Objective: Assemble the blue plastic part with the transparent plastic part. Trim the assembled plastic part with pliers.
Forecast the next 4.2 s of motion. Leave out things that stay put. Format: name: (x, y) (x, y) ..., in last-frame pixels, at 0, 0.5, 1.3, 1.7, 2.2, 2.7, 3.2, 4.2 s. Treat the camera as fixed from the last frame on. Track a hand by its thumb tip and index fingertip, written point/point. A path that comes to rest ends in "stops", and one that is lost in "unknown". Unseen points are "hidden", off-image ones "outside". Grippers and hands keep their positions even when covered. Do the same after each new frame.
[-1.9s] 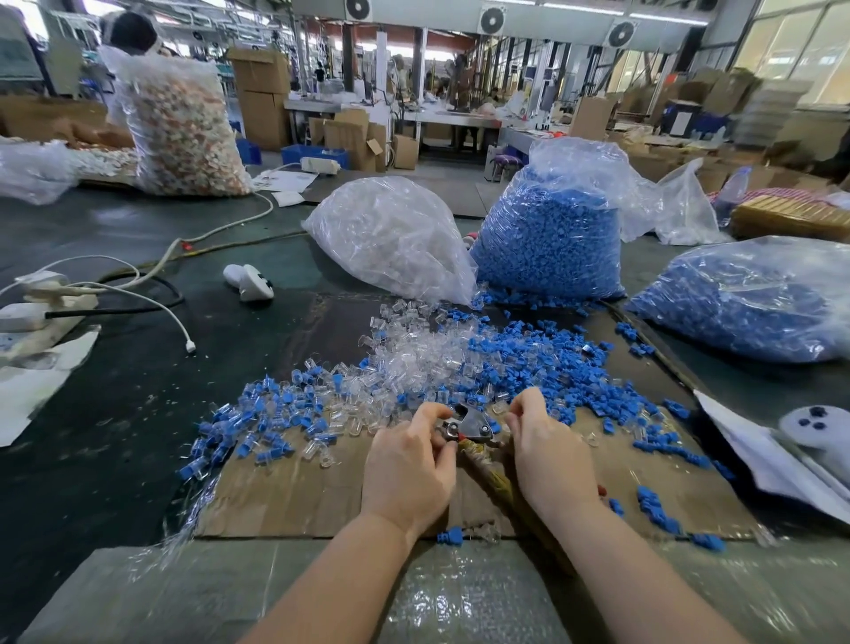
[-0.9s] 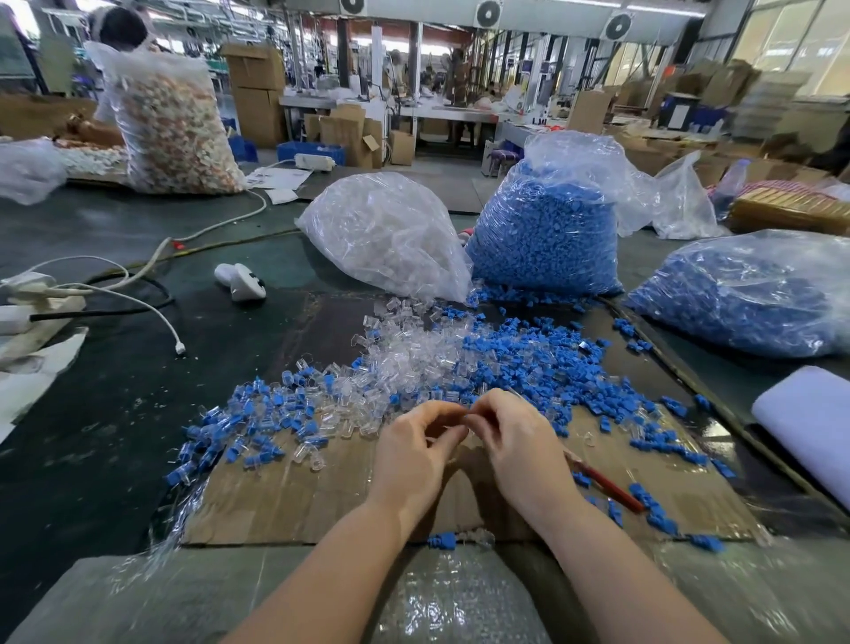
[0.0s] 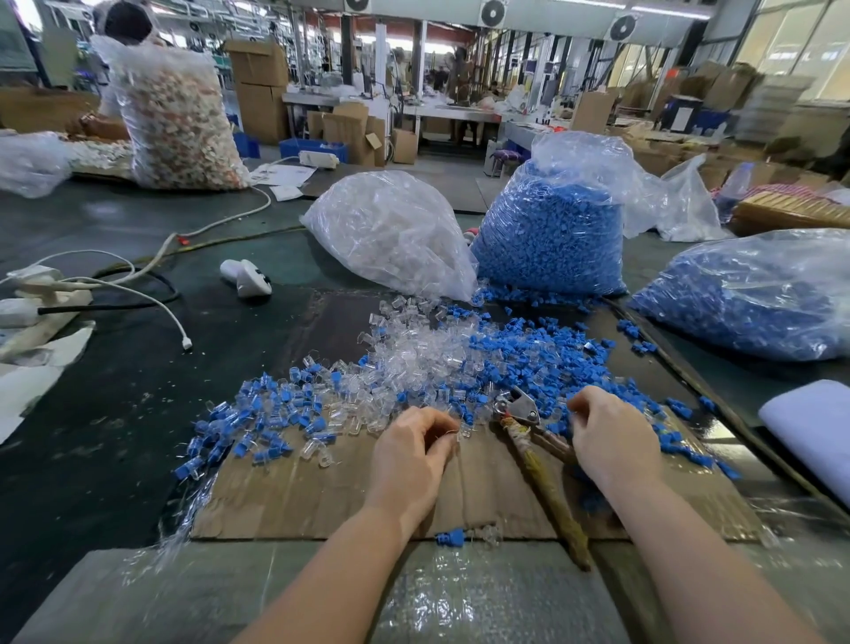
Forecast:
pliers with red and taped handles: (545, 451) (545, 451) (545, 451) (545, 451) (545, 451) (545, 451) (551, 455) (504, 448)
small blue plastic part: hidden (504, 404) (467, 437) (464, 438) (466, 442) (465, 438) (462, 433) (445, 393)
small transparent plastic part: (461, 430) (456, 428) (455, 434) (459, 438) (462, 439) (461, 435) (457, 430) (441, 395)
left hand: (455, 434)/(465, 425) (449, 427)/(465, 412) (456, 434)/(464, 426) (458, 438)/(468, 433) (459, 434)/(471, 428) (460, 436)/(466, 431) (454, 431)/(460, 426) (442, 394)/(443, 388)
right hand: (574, 406)/(569, 399) (509, 404)/(503, 399) (475, 443)/(474, 443) (467, 449)/(466, 444) (461, 449)/(463, 434) (474, 445)/(484, 424) (529, 447)/(557, 428) (498, 467)/(494, 465)

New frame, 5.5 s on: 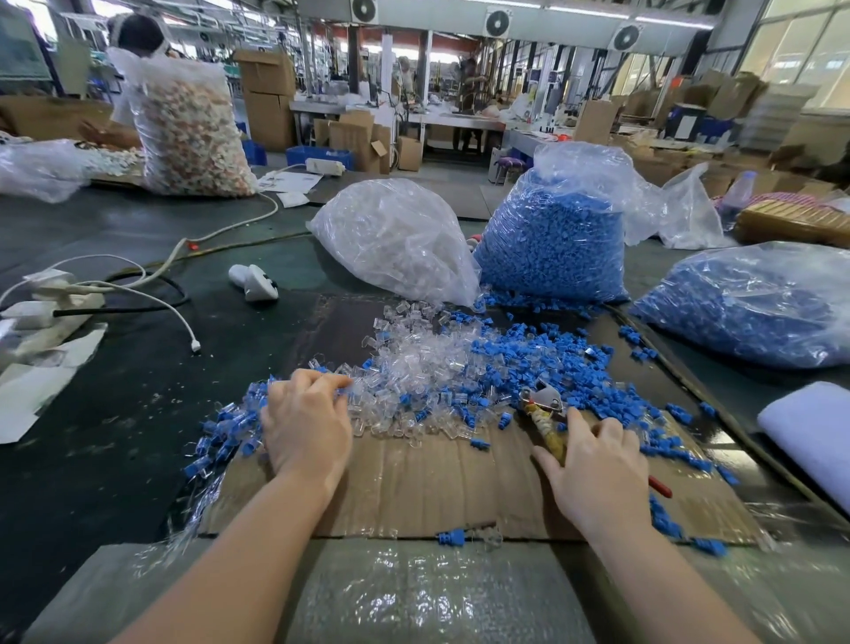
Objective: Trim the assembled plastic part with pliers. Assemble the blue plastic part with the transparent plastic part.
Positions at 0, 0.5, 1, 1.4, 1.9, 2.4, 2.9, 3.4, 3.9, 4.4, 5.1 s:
small transparent plastic part: hidden hidden hidden hidden hidden hidden hidden hidden (430, 425) (430, 425) (445, 434)
left hand: (342, 389)/(345, 373) (446, 422)/(452, 387) (449, 428)/(455, 414) (446, 425)/(452, 393) (445, 434)/(452, 400) (442, 431)/(449, 404) (428, 417)/(430, 402) (428, 416)/(432, 404) (434, 418)/(435, 407) (437, 420)/(437, 408) (454, 436)/(455, 414)
right hand: (530, 435)/(572, 396) (512, 442)/(518, 411) (491, 444)/(474, 434) (492, 452)/(478, 434) (499, 452)/(483, 436) (501, 447)/(480, 429) (502, 446)/(482, 429) (504, 444)/(480, 425) (500, 442)/(480, 428) stops

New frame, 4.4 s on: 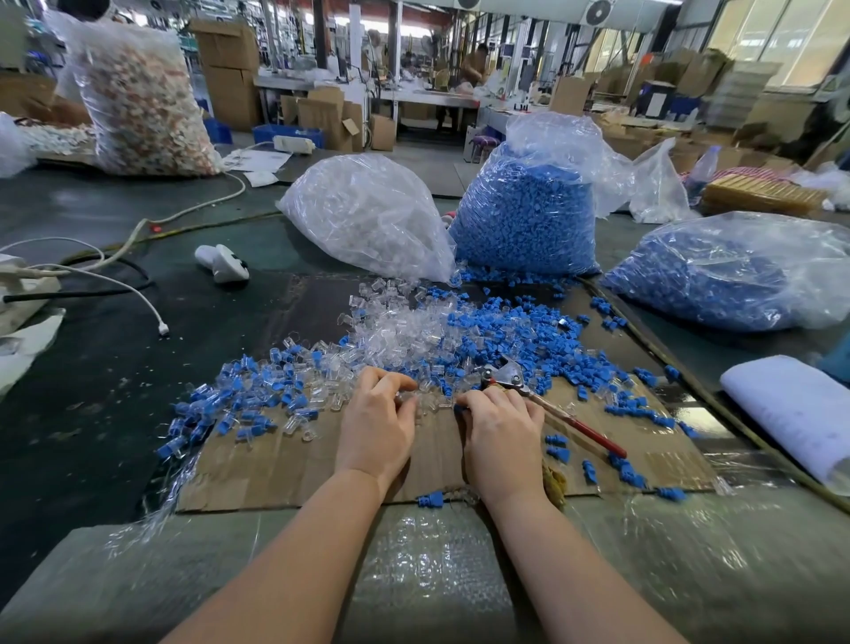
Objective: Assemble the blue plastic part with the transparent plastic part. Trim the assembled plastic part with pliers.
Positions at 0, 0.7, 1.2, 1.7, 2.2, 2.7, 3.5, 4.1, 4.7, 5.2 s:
pliers with red and taped handles: (542, 406) (542, 406) (542, 406) (542, 406) (542, 406) (542, 406) (542, 406) (542, 406) (524, 400) (491, 413)
small blue plastic part: (458, 408) (459, 408) (459, 407) (453, 404) (448, 402) (439, 410) (437, 413) (433, 410) (432, 404) (431, 381)
small transparent plastic part: (409, 396) (423, 404) (430, 400) (422, 401) (425, 400) (428, 406) (433, 409) (429, 406) (428, 400) (427, 379)
left hand: (416, 390)/(415, 380) (433, 405)/(433, 384) (423, 403)/(433, 392) (427, 402)/(429, 385) (425, 400)/(426, 394) (426, 407)/(433, 396) (430, 408)/(442, 401) (429, 410)/(432, 402) (425, 404)/(429, 398) (428, 382)/(427, 375)
right hand: (478, 410)/(458, 396) (475, 407)/(457, 397) (477, 416)/(460, 404) (459, 408)/(462, 413) (456, 411)/(461, 418) (444, 421)/(452, 429) (432, 423)/(438, 406) (475, 402)/(491, 375) (518, 399)/(532, 393) (487, 439)/(479, 435)

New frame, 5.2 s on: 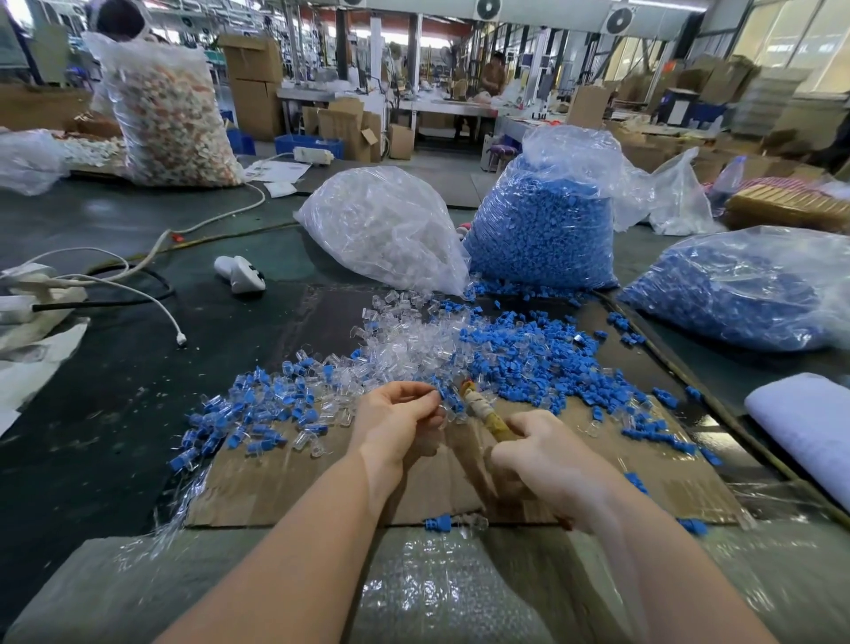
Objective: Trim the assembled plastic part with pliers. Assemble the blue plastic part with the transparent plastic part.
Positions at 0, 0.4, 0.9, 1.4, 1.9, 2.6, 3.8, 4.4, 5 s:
pliers with red and taped handles: (502, 436) (490, 438) (495, 437) (521, 428) (530, 429) (544, 427) stops
small blue plastic part: (438, 523) (438, 523) (438, 523) (438, 523) (438, 523) (443, 521) (430, 476) (452, 422) (456, 420)
small transparent plastic part: (475, 522) (475, 522) (475, 522) (475, 522) (475, 522) (481, 516) (438, 419) (442, 412) (446, 415)
left hand: (438, 400)/(438, 393) (431, 397)/(431, 390) (433, 397)/(433, 389) (323, 368)/(330, 361) (375, 387)/(381, 371) (490, 505)/(487, 490) (443, 426)/(436, 410) (439, 409)/(440, 392) (444, 418)/(451, 408)
right hand: (497, 463)/(489, 458) (485, 457)/(495, 458) (489, 449)/(488, 448) (507, 434)/(520, 401) (505, 426)/(541, 384) (487, 422)/(486, 390) (434, 469)/(433, 456) (460, 420)/(458, 423) (459, 425)/(462, 433)

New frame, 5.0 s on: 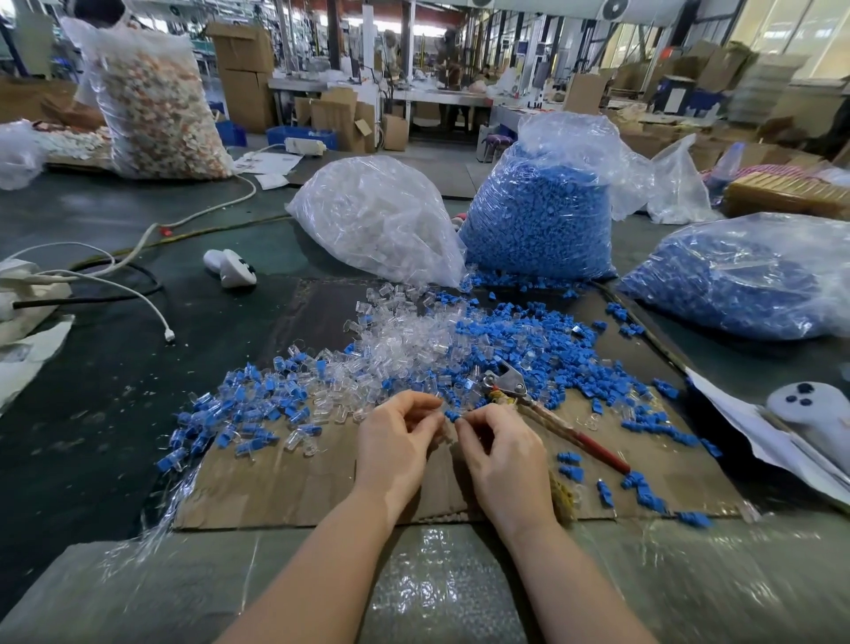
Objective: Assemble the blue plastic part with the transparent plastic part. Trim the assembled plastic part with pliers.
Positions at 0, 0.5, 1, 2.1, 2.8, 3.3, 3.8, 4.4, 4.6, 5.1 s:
pliers with red and taped handles: (543, 421) (543, 421) (543, 421) (522, 412) (481, 421) (480, 424) (498, 416) (531, 420) (532, 420) (542, 425)
small blue plastic part: (453, 416) (453, 420) (452, 423) hidden (422, 378) (423, 382) hidden hidden hidden hidden
small transparent plastic part: (442, 410) (445, 418) (447, 421) (434, 400) (418, 381) (419, 383) hidden hidden hidden hidden
left hand: (440, 413)/(448, 403) (442, 421)/(454, 414) (442, 418)/(451, 410) (433, 401)/(435, 396) (413, 380)/(412, 377) (414, 381)/(414, 376) (403, 377)/(405, 374) (286, 374)/(299, 359) (336, 376)/(340, 361) (443, 407)/(449, 383)
right hand: (456, 420)/(459, 428) (451, 420)/(457, 429) (448, 426)/(446, 413) (506, 400)/(523, 415) (484, 455)/(469, 451) (478, 434)/(469, 444) (493, 437)/(475, 428) (512, 422)/(546, 376) (513, 422)/(547, 380) (559, 394)/(559, 387)

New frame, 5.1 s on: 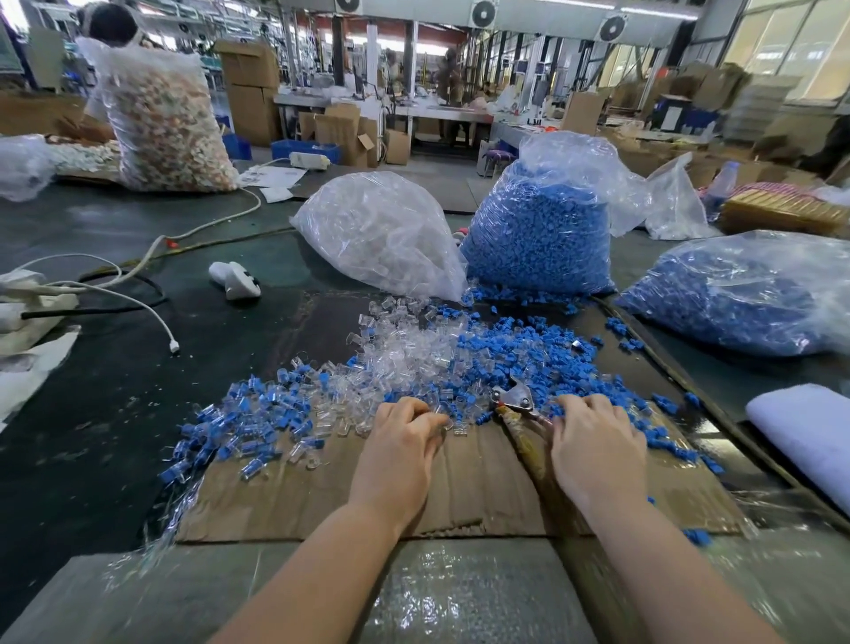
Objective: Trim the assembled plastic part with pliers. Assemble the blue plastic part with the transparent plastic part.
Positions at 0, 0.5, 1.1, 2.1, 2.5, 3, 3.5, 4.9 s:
small blue plastic part: hidden hidden (495, 394) (460, 434) (459, 435) (458, 438) (460, 438) (460, 429)
small transparent plastic part: hidden hidden hidden hidden hidden hidden (427, 428) (445, 431)
left hand: (445, 420)/(451, 396) (440, 424)/(446, 401) (436, 427)/(443, 409) (443, 438)/(446, 436) (442, 421)/(444, 397) (442, 432)/(449, 401) (420, 430)/(430, 401) (439, 444)/(450, 426)
right hand: (560, 408)/(559, 401) (603, 420)/(586, 410) (500, 393)/(492, 389) (469, 430)/(463, 432) (469, 430)/(462, 432) (469, 432)/(461, 435) (473, 437)/(461, 432) (471, 431)/(467, 428)

